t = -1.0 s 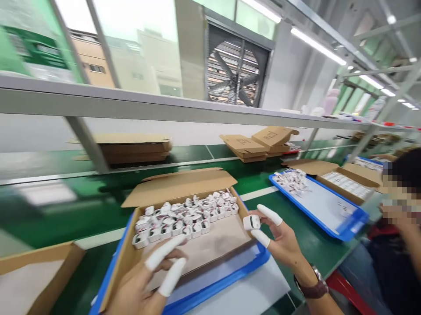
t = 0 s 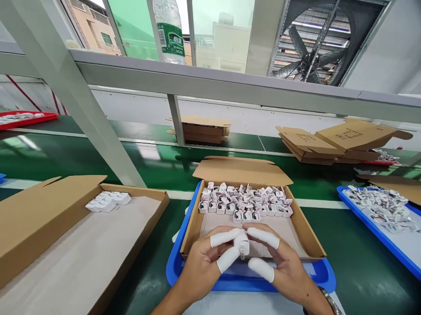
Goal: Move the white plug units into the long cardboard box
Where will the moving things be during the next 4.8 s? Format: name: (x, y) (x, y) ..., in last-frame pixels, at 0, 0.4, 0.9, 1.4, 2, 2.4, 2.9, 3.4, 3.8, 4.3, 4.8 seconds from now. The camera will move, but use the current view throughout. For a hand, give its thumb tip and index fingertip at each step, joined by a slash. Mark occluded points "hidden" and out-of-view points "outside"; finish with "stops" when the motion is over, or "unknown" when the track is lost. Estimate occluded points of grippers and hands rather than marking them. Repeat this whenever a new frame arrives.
white plug unit: (242, 245) (247, 243) (245, 246) (244, 247) (238, 247) (235, 244) (234, 248) (233, 247) (235, 248) (242, 247) (247, 247)
left hand: (239, 252)/(245, 234) (242, 259)/(252, 245) (241, 258)/(247, 246) (245, 266)/(250, 237) (241, 257)/(244, 235) (238, 252)/(242, 237) (234, 247)/(241, 232) (236, 248)/(242, 231) (240, 256)/(245, 237) (241, 257)/(249, 246) (241, 258)/(250, 245)
right hand: (251, 260)/(247, 233) (252, 255)/(246, 233) (248, 258)/(243, 233) (250, 251)/(247, 224) (252, 253)/(248, 241) (253, 252)/(248, 244) (254, 261)/(244, 250) (251, 256)/(243, 246) (251, 257)/(242, 245) (248, 259)/(244, 233) (247, 257)/(241, 236)

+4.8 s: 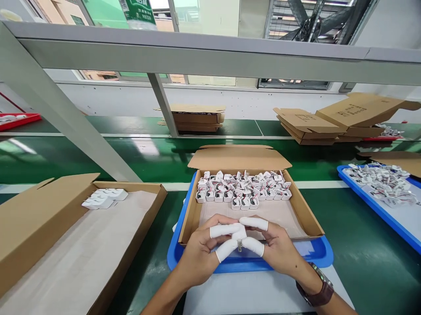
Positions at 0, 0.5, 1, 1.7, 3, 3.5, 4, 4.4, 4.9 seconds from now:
white plug unit: (239, 234) (238, 234) (239, 233) (237, 231) (236, 230) (237, 232) (237, 234) (237, 231) (233, 227)
left hand: (237, 244)/(245, 231) (238, 241)/(243, 231) (239, 238)/(246, 226) (240, 237)/(244, 224) (237, 234)/(243, 223) (238, 237)/(243, 225) (240, 239)/(245, 230) (239, 238)/(243, 227) (233, 227)/(237, 216)
right hand: (243, 241)/(238, 222) (242, 241)/(236, 222) (241, 239)/(236, 213) (242, 237)/(238, 215) (241, 234)/(237, 214) (241, 235)/(236, 217) (241, 238)/(236, 216) (240, 235)/(237, 210) (245, 237)/(242, 213)

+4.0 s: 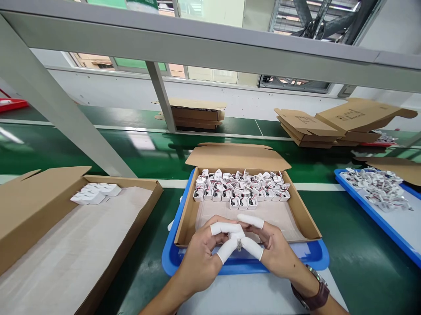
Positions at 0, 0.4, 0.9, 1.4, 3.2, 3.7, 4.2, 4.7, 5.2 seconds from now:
white plug unit: (238, 236) (238, 233) (234, 228) (232, 228) (106, 194) (100, 196) (95, 197) stops
left hand: (240, 241)/(245, 232) (239, 239)/(243, 228) (233, 229)/(237, 216) (236, 242)/(237, 213) (123, 193)/(116, 189) (135, 206)/(134, 196) (90, 228)/(107, 229) (213, 229)/(220, 239) unknown

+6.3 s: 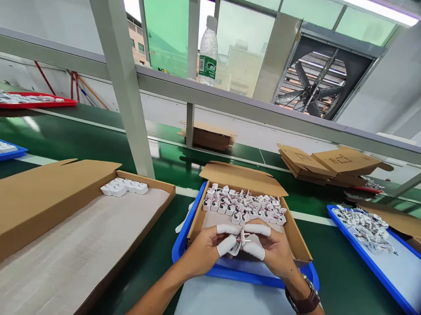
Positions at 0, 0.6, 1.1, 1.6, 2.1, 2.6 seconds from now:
left hand: (241, 243)/(245, 236) (234, 237)/(236, 230) (234, 238)/(237, 230) (235, 239)/(239, 225) (236, 242)/(242, 232) (235, 244)/(243, 234)
right hand: (245, 245)/(243, 231) (240, 256)/(241, 244) (246, 246)/(244, 240) (248, 252)/(239, 238) (245, 244)/(246, 224) (245, 244)/(241, 227)

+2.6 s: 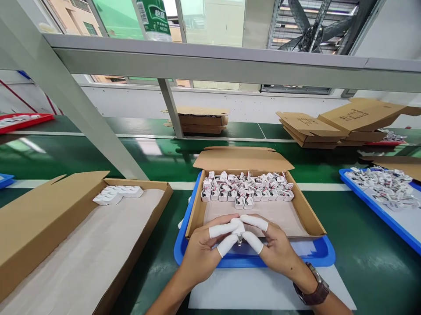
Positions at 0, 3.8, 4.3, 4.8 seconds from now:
white plug unit: (238, 229) (138, 193) (132, 193) hidden
left hand: (235, 237)/(241, 225) (146, 194)/(142, 189) (139, 193)/(134, 189) (75, 220)/(71, 251)

